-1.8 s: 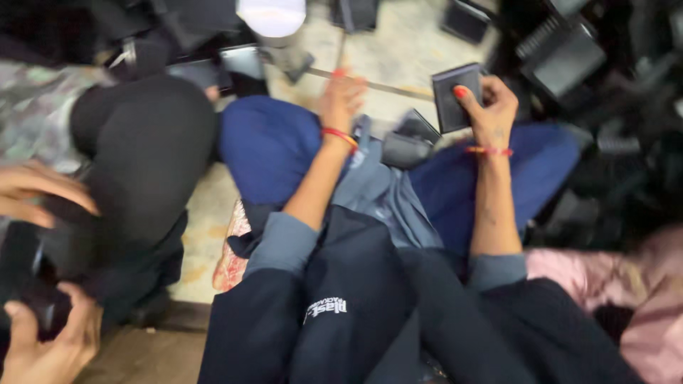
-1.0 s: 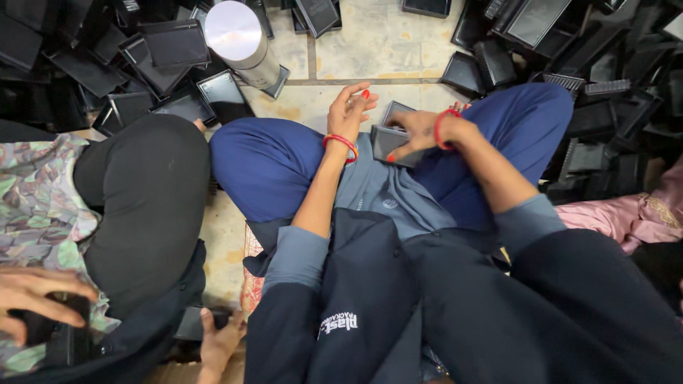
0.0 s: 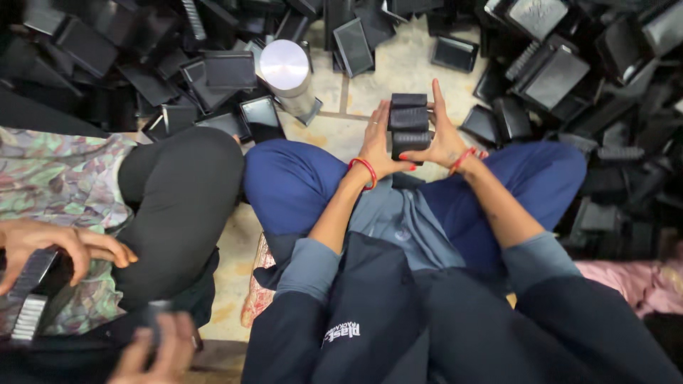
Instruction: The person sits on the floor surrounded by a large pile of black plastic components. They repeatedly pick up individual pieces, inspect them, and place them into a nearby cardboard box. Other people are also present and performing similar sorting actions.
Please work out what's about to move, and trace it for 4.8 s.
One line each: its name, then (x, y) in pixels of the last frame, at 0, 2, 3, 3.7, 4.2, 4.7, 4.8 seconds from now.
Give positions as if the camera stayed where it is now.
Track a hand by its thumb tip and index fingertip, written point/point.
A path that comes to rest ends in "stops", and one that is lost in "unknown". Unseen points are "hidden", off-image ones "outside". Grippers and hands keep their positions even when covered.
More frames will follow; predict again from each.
black plastic case half: hidden hidden (387, 132) (386, 135) (406, 164) (443, 180) (448, 190)
black plastic case lid: hidden hidden hidden (411, 117) (419, 161) (450, 182) (454, 191)
left hand: (412, 165)/(384, 102) (400, 169)/(398, 134) (379, 122)/(383, 122) (362, 124)/(379, 122) (378, 145)/(386, 132) (436, 202)/(429, 173) (441, 215)/(434, 187)
right hand: (405, 158)/(437, 84) (626, 293)/(676, 226) (356, 64)/(376, 35) (402, 126)/(400, 105) (402, 157)/(400, 129) (452, 159)/(445, 166) (456, 176)/(449, 186)

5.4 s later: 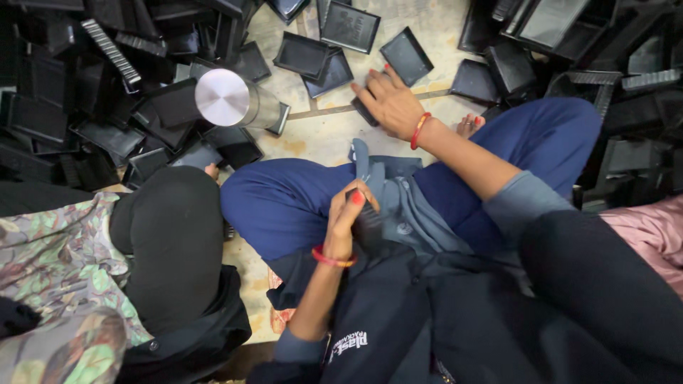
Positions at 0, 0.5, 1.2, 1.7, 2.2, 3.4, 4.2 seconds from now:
black plastic case half: (367, 226) (349, 205) (365, 217) (380, 246) (380, 246) hidden hidden
black plastic case lid: (371, 226) (351, 205) (367, 220) (383, 249) (383, 249) hidden hidden
black plastic case half: (368, 108) (365, 110) (360, 113) (380, 161) (396, 192) (387, 177) hidden
black plastic case half: (301, 54) (295, 51) (365, 102) (423, 144) (409, 196) (399, 184) hidden
left hand: (360, 195)/(368, 206) (343, 169)/(368, 169) (375, 159)/(351, 136) (383, 147)/(386, 142) (398, 179)/(383, 162) (365, 141)/(380, 150) (407, 89)/(387, 52)
right hand: (373, 118)/(357, 86) (338, 94)/(309, 64) (374, 126)/(373, 117) (433, 115)/(402, 105) (404, 179)/(391, 154) (387, 201)/(401, 158) (399, 57)/(410, 13)

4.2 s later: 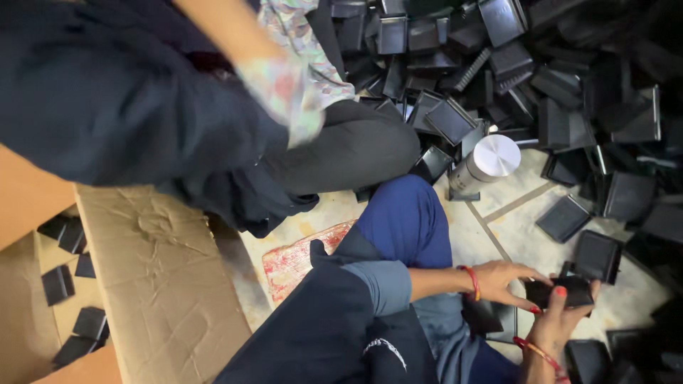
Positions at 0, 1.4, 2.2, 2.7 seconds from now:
black plastic case half: (559, 292) (555, 263) (518, 248) (510, 282)
black plastic case half: (597, 256) (574, 251) (534, 254) (521, 298)
left hand: (540, 309)/(557, 277) (526, 274)/(532, 262) (533, 243)/(527, 226) (515, 285)/(516, 253)
right hand: (556, 289)/(594, 283) (534, 265)/(567, 254) (528, 254)/(547, 236) (534, 278)/(533, 258)

